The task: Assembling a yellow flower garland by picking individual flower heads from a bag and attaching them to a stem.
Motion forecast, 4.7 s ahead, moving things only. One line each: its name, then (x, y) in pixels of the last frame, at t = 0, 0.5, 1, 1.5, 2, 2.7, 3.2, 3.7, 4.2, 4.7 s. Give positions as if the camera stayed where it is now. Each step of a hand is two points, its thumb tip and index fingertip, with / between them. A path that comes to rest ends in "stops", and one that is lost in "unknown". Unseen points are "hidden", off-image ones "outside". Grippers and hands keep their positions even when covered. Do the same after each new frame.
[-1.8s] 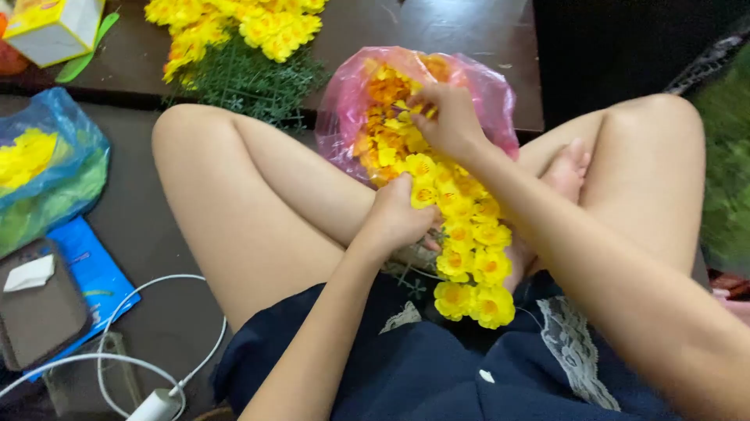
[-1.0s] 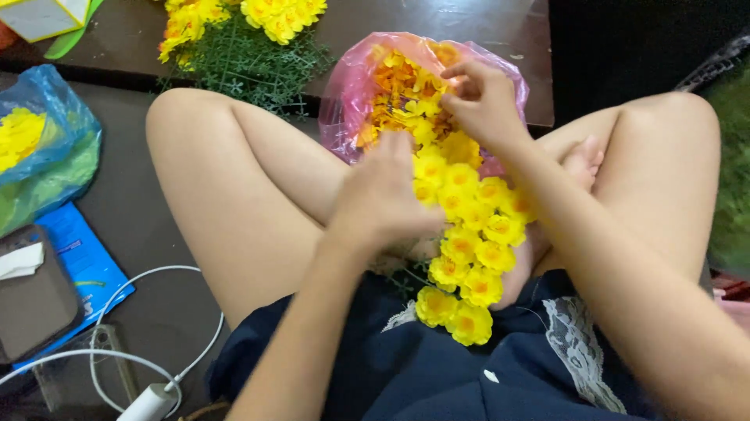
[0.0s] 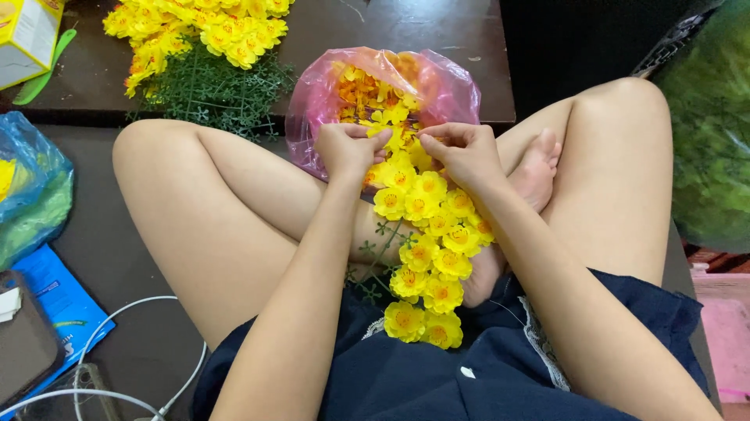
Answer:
yellow flower head: (382, 139) (401, 137) (413, 132) (414, 137) (417, 140) (462, 117) (462, 119) (454, 124) (454, 118) (455, 117)
left hand: (384, 133)/(361, 132) (395, 130)/(390, 124) (406, 132)/(410, 124) (407, 135)/(414, 128) (408, 136)/(415, 127) (389, 138)/(392, 131) (418, 153)/(409, 150) (437, 177)/(426, 147) (415, 138)/(407, 127) (408, 127)/(404, 124)
right hand: (423, 140)/(424, 136) (415, 148)/(419, 138) (415, 143)/(423, 136) (413, 143)/(423, 139) (419, 144)/(429, 137) (462, 114)/(463, 105) (456, 114)/(459, 108) (443, 123)/(448, 114) (429, 136)/(453, 108) (436, 123)/(453, 107)

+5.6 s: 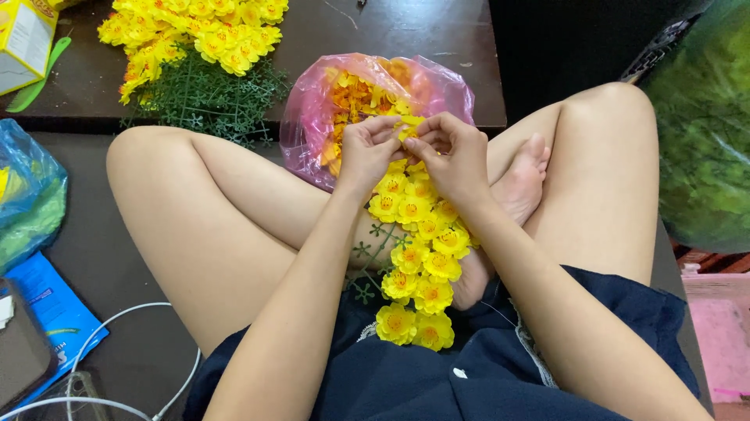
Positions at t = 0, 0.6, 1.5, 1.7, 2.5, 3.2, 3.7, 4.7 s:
yellow flower head: (411, 126) (413, 130) (435, 126) (444, 125) (450, 124) (426, 128) (403, 145) (399, 137)
left hand: (403, 129)/(401, 118) (406, 134)/(407, 122) (347, 133)/(337, 124) (357, 150)/(359, 140) (368, 183)/(368, 161) (373, 135)/(362, 126) (386, 146)/(391, 129) (376, 128)/(367, 126)
right hand: (411, 141)/(417, 133) (413, 139)/(422, 134) (437, 122)/(426, 115) (441, 122)/(434, 112) (452, 128)/(442, 112) (425, 133)/(420, 119) (397, 156)/(399, 141) (404, 147)/(412, 136)

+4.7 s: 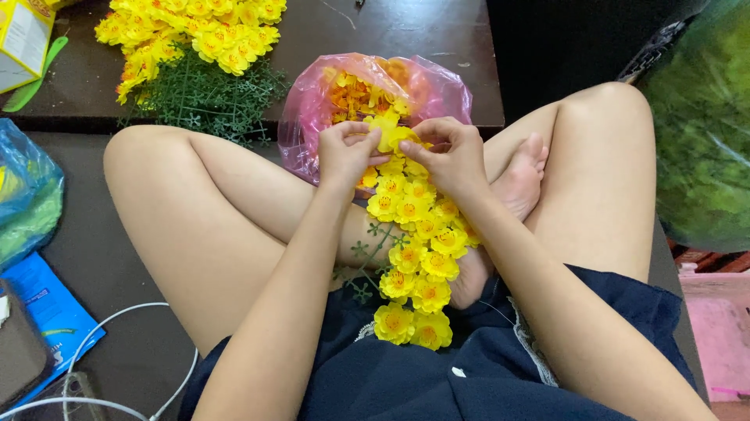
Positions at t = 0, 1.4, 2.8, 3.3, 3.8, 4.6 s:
yellow flower garland on green plastic stem: (417, 251) (417, 251) (423, 257) (420, 232) stops
yellow flower head: (398, 138) (407, 143) (430, 140) (398, 187) (403, 188) (409, 187)
left hand: (376, 128)/(366, 127) (391, 139)/(396, 133) (381, 237)/(386, 223) (380, 198)/(377, 186) (402, 176)/(399, 165) (401, 186)/(401, 171)
right hand: (403, 148)/(411, 136) (406, 148)/(417, 146) (417, 138)/(429, 131) (396, 201)/(397, 177) (400, 202)/(398, 182) (410, 197)/(418, 182)

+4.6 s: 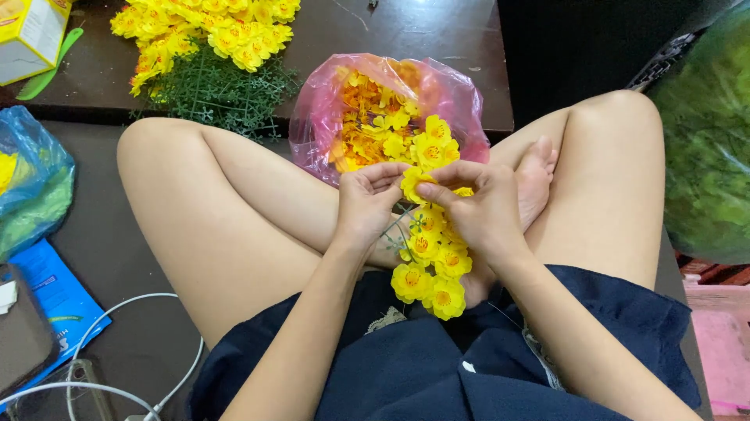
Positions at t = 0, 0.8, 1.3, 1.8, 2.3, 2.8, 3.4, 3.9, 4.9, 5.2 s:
yellow flower garland on green plastic stem: (429, 225) (425, 226) (424, 225) (423, 227) (438, 211) (455, 200) (413, 254) (389, 271) (407, 274) (407, 274)
yellow flower head: (418, 184) (416, 181) (410, 176) (410, 178) (397, 176) hidden hidden hidden hidden hidden
left hand: (409, 183)/(410, 168) (407, 184)/(406, 167) (401, 178)/(400, 165) (404, 176)/(405, 168) (391, 198)/(405, 178) (337, 139)/(407, 154) (391, 186)/(401, 193) (365, 222)/(360, 219) (395, 150)/(395, 139) (401, 155)/(398, 150)
right hand: (420, 193)/(428, 179) (418, 179)/(419, 177) (412, 173)/(416, 174) (416, 179)/(415, 174) (477, 109)/(477, 107) (488, 134)/(486, 114) (564, 116)/(564, 124) (418, 128)/(416, 129) (436, 132)/(436, 130) (441, 141)/(445, 126)

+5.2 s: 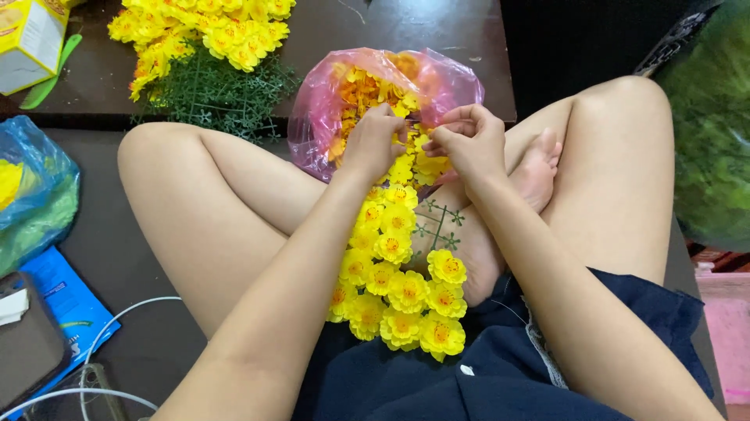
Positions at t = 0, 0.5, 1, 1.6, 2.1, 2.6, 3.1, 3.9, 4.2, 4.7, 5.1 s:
yellow flower head: hidden (394, 125) (408, 131) (408, 131) (415, 132) (421, 133) (422, 138) (419, 136) (421, 132) (442, 132) (457, 124)
left hand: (400, 150)/(397, 145) (398, 121)/(386, 117) (408, 147)/(401, 124) (400, 130)/(395, 124) (406, 130)/(409, 123) (410, 132)/(415, 128) (410, 135)/(415, 130) (407, 134)/(404, 118) (405, 135)/(399, 113) (367, 131)/(364, 122) (402, 180)/(404, 158)
right hand: (439, 135)/(443, 119) (428, 128)/(425, 115) (426, 133)/(423, 123) (413, 142)/(423, 132) (411, 142)/(422, 135) (419, 137)/(427, 135) (418, 139)/(426, 136) (406, 137)/(422, 119) (408, 138)/(415, 126) (427, 126)/(434, 117) (444, 118)/(449, 110)

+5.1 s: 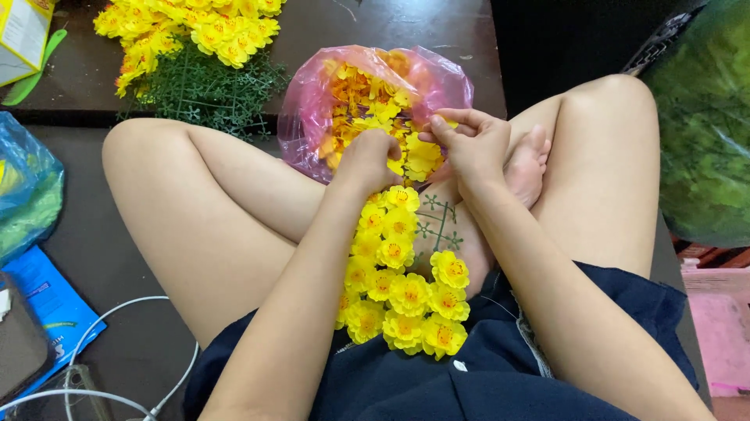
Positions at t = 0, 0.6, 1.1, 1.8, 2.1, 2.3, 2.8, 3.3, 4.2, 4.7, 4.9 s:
yellow flower head: (449, 125) (460, 122) (449, 123) (402, 137) (402, 133) stops
left hand: (394, 180)/(395, 158) (420, 157)/(415, 135) (390, 152)/(374, 130) (391, 129)/(382, 123) (395, 127)/(384, 122) (396, 123)/(388, 119) (399, 123)/(396, 119) (400, 128)/(402, 117) (402, 130)/(404, 125) (389, 124)/(393, 122) (389, 124)/(392, 122)
right hand: (435, 119)/(441, 111) (448, 115)/(452, 107) (437, 115)/(439, 111) (393, 146)/(399, 131) (392, 149)/(399, 135) (404, 146)/(407, 136) (403, 143)/(407, 132) (407, 138)/(412, 132) (411, 140)/(419, 138) (436, 107)/(445, 108) (422, 118)/(427, 119)

